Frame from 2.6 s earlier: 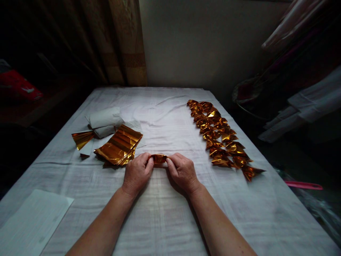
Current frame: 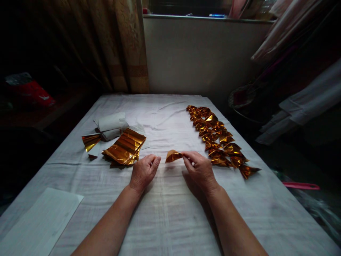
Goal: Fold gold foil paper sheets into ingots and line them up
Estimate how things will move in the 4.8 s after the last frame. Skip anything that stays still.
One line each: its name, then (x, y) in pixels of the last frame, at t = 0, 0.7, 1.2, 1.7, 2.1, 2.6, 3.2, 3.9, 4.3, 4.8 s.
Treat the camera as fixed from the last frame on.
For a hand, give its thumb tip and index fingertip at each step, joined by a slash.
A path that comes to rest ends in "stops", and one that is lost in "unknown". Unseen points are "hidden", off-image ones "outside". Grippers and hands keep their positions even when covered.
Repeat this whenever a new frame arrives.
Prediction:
folded gold foil ingot: (174, 156) (224, 169) stops
left hand: (159, 157)/(157, 166) (159, 157)/(156, 166) (159, 158)/(156, 166) (158, 158)/(156, 166) (157, 157)/(156, 164) (158, 157)/(156, 165) (234, 231)/(238, 221) outside/(241, 252) outside/(239, 255) outside
right hand: (185, 157)/(179, 154) (236, 171)/(232, 168) (239, 170)/(235, 165) (227, 166)/(218, 161) (171, 157)/(167, 158) (163, 137)/(160, 138) (163, 137)/(161, 137) (164, 135)/(163, 136) stops

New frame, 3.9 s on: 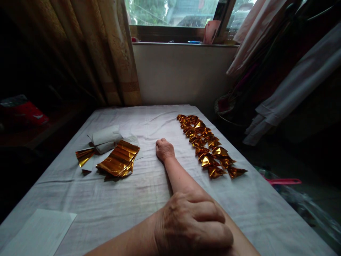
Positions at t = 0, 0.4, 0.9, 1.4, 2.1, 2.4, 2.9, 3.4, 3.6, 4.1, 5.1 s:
gold foil sheet with white back: (119, 158) (119, 158) (119, 158) (119, 158) (119, 158) (119, 158) (122, 153) (121, 156) (122, 156) (124, 156) (128, 153)
left hand: outside/(223, 244) outside/(220, 247) (234, 255)/(220, 245) outside/(222, 253) (146, 173)/(146, 177) (131, 165)/(131, 165) (125, 161)/(125, 158) (119, 162)/(118, 157) (121, 163)/(120, 158) (129, 172)/(123, 158) (128, 165)/(130, 164)
right hand: (158, 145)/(157, 145) (158, 145)/(157, 145) (158, 145)/(157, 145) (158, 145)/(157, 145) (158, 145)/(156, 145) (160, 148)/(156, 147) (164, 145)/(159, 144) (163, 145)/(158, 144) (163, 145)/(158, 144) (162, 146)/(158, 145) (152, 155)/(145, 146)

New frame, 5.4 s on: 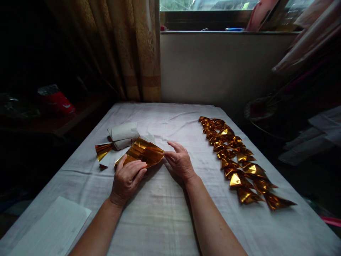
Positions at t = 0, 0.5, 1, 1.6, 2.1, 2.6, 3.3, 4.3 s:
gold foil sheet with white back: (146, 154) (170, 141) (175, 164) (176, 176) (177, 183) (178, 178) stops
left hand: (144, 169)/(147, 164) (138, 166)/(133, 151) (168, 189)/(167, 167) (167, 191)/(172, 188) (165, 188)/(164, 167) (178, 206)/(183, 185) (181, 210)/(183, 185) (181, 210)/(182, 185)
right hand: (165, 155)/(163, 154) (184, 147)/(184, 141) (189, 166)/(190, 155) (195, 188)/(189, 176) (190, 182)/(185, 177) (190, 178)/(189, 166) (189, 177)/(190, 165) (189, 170)/(187, 167)

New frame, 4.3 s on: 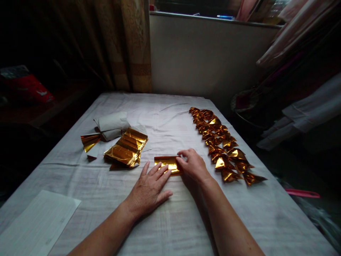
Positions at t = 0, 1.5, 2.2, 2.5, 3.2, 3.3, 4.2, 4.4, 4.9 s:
gold foil sheet with white back: (167, 165) (163, 170) (162, 171) (163, 172) (165, 167) stops
left hand: (171, 193)/(172, 171) (151, 163)/(151, 163) (151, 163)/(151, 165) (153, 163)/(153, 165) (160, 165)/(158, 165) (160, 167)/(158, 165) (162, 178)/(157, 166) stops
right hand: (179, 157)/(178, 155) (174, 162)/(175, 165) (173, 164)/(176, 168) (173, 160)/(174, 166) (176, 159)/(175, 157) (173, 160)/(172, 160) (165, 175)/(171, 172) (175, 173)/(178, 172) (171, 184)/(167, 169)

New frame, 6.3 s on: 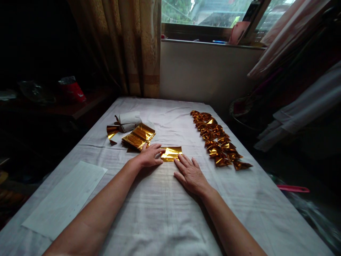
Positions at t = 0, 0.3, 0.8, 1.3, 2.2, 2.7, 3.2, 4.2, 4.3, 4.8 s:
gold foil sheet with white back: (171, 154) (171, 153) (172, 153) (172, 154) (172, 153) (172, 152) (173, 146) (169, 156) stops
left hand: (162, 162)/(165, 152) (175, 176)/(173, 159) (175, 180)/(172, 160) (168, 178)/(168, 161) (164, 160)/(164, 160) (161, 155)/(161, 150) (170, 165)/(161, 142) (164, 163)/(166, 163) (164, 164)/(166, 163) (163, 160)/(163, 161)
right hand: (175, 172)/(174, 160) (175, 172)/(174, 160) (174, 173)/(172, 160) (179, 172)/(178, 159) (177, 163)/(175, 158) (173, 156)/(172, 159) (179, 148)/(182, 149) (181, 161)/(178, 160) (180, 162)/(177, 161) (180, 159)/(179, 161)

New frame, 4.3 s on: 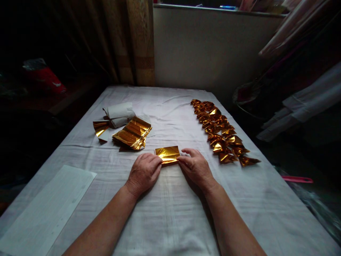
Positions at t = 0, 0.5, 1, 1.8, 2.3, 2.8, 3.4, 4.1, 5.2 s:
gold foil sheet with white back: (167, 155) (166, 154) (166, 154) (167, 154) (167, 153) (167, 153) (166, 154) (168, 152) (167, 147)
left hand: (161, 165)/(164, 163) (161, 160)/(161, 160) (160, 157)/(158, 157) (173, 170)/(174, 162) (168, 168)/(170, 163) (158, 167)/(161, 161) (157, 166)/(160, 162) (158, 166)/(161, 159) (164, 164)/(163, 157)
right hand: (179, 160)/(176, 159) (179, 157)/(178, 159) (179, 156)/(179, 159) (180, 157)/(177, 156) (177, 157)/(176, 158) (182, 156)/(178, 156) (171, 166)/(166, 161) (178, 156)/(176, 145) (166, 163)/(160, 158)

